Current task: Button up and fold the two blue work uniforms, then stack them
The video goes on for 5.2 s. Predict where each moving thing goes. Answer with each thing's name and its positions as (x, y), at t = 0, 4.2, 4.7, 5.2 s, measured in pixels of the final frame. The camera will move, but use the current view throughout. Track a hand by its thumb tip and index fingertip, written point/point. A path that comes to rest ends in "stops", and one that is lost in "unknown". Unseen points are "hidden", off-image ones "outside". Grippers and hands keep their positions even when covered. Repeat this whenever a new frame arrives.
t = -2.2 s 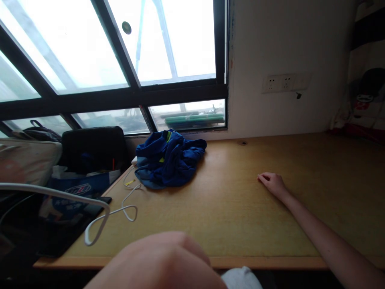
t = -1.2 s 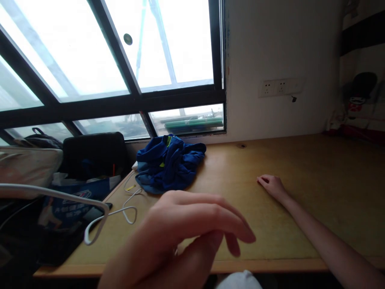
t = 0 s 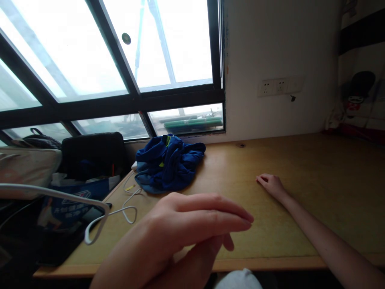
dark blue work shirt with reflective stripe: (171, 161) (238, 196) (247, 204) (254, 206)
left hand: (216, 235)/(249, 227) (318, 273)/(334, 267) (216, 172)/(212, 171) (219, 166)/(209, 163)
right hand: (258, 178)/(257, 181) (256, 176)/(255, 178) (280, 166)/(276, 164) (305, 164)/(305, 161)

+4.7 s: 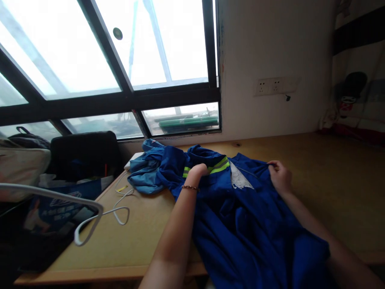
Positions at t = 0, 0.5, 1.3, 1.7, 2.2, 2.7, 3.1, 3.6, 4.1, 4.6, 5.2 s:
dark blue work shirt with reflective stripe: (241, 205) (248, 207) (247, 206) (244, 208) (244, 214) (242, 209) (241, 202) stops
left hand: (211, 172)/(207, 171) (214, 166)/(204, 162) (236, 181)/(238, 174) (235, 182)/(237, 177) (235, 182)/(235, 177) (234, 182)/(235, 177) (234, 179)/(235, 171) (232, 177)/(235, 172) (230, 175)/(233, 173) (231, 173)/(232, 173) (234, 170)/(231, 171)
right hand: (273, 166)/(270, 164) (298, 163)/(298, 160) (271, 171)/(274, 165) (274, 218)/(270, 193) outside/(339, 274) unknown

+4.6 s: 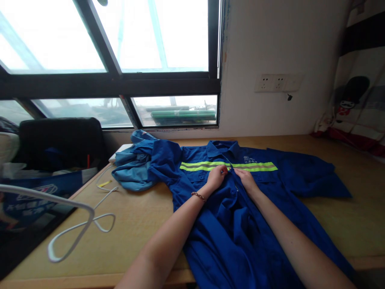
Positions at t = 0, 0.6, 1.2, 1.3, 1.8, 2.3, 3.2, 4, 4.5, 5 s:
dark blue work shirt with reflective stripe: (233, 203) (233, 203) (232, 203) (233, 203) (232, 203) (232, 202) (241, 206) (231, 212) (234, 213) (230, 213)
left hand: (226, 173)/(227, 173) (230, 171)/(227, 171) (228, 169)/(223, 171) (227, 169)/(222, 170) (228, 172)/(221, 167) (227, 169)/(227, 161) unknown
right hand: (233, 170)/(230, 169) (233, 171)/(231, 170) (231, 176)/(228, 172) (231, 176)/(228, 171) (230, 176)/(227, 167) (233, 183)/(229, 176) (240, 188)/(235, 187) (252, 170)/(246, 171) (242, 179)/(238, 175) (235, 172)/(231, 170)

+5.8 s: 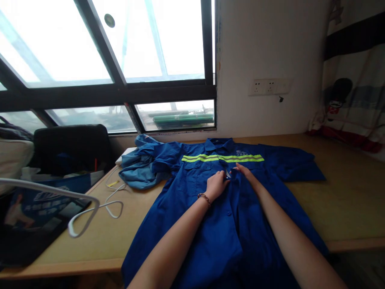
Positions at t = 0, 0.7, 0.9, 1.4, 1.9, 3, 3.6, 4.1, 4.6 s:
dark blue work shirt with reflective stripe: (227, 199) (225, 199) (224, 199) (226, 200) (226, 200) (225, 198) (227, 191) (226, 188) (224, 188)
left hand: (229, 182)/(226, 178) (224, 181)/(223, 182) (222, 179)/(221, 179) (223, 177)/(223, 178) (224, 177)/(220, 177) (223, 175)/(220, 171) (222, 166)/(221, 162) (238, 196)/(232, 200) outside
right hand: (233, 168)/(231, 173) (230, 176)/(227, 174) (228, 178)/(225, 177) (225, 177)/(227, 179) (223, 180)/(227, 180) (225, 183)/(224, 182) (233, 174)/(234, 173) (232, 181)/(232, 179) (229, 179)/(231, 181)

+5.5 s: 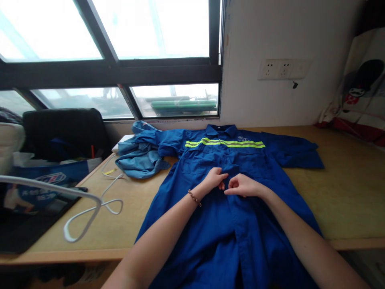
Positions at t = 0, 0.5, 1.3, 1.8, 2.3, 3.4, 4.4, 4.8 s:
left hand: (231, 176)/(226, 178) (235, 177)/(236, 185) (231, 184)/(229, 182) (229, 183)/(227, 183) (231, 187)/(228, 185) (227, 183)/(222, 179) (226, 181)/(221, 176) (228, 183)/(224, 178)
right hand: (226, 194)/(232, 196) (244, 172)/(242, 177) (237, 177)/(234, 179) (234, 179)/(231, 179) (233, 185)/(231, 185) (226, 189)/(230, 189) (227, 181)/(233, 188) (227, 186)/(230, 190)

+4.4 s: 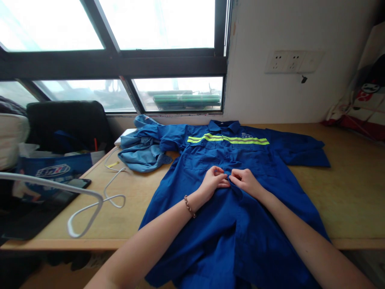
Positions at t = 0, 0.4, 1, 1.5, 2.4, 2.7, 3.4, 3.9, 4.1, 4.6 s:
dark blue work shirt with reflective stripe: (232, 185) (232, 184) (232, 185) (232, 184) (232, 185) (231, 185) (232, 176) (235, 187) (235, 191) (232, 195)
left hand: (229, 177)/(224, 172) (231, 178)/(227, 174) (229, 180)/(227, 174) (228, 180)/(228, 174) (233, 181)/(231, 175) (227, 184)/(233, 174) (227, 165)/(231, 155) (238, 257)/(242, 236) (223, 270)/(230, 271) (197, 231)/(199, 230)
right hand: (230, 177)/(236, 183) (231, 182)/(233, 185) (230, 183)/(235, 187) (230, 183)/(235, 187) (235, 173)/(239, 179) (239, 166)/(243, 165) (240, 173)/(238, 175) (261, 242)/(255, 228) (289, 232)/(283, 225) (326, 246)/(320, 229)

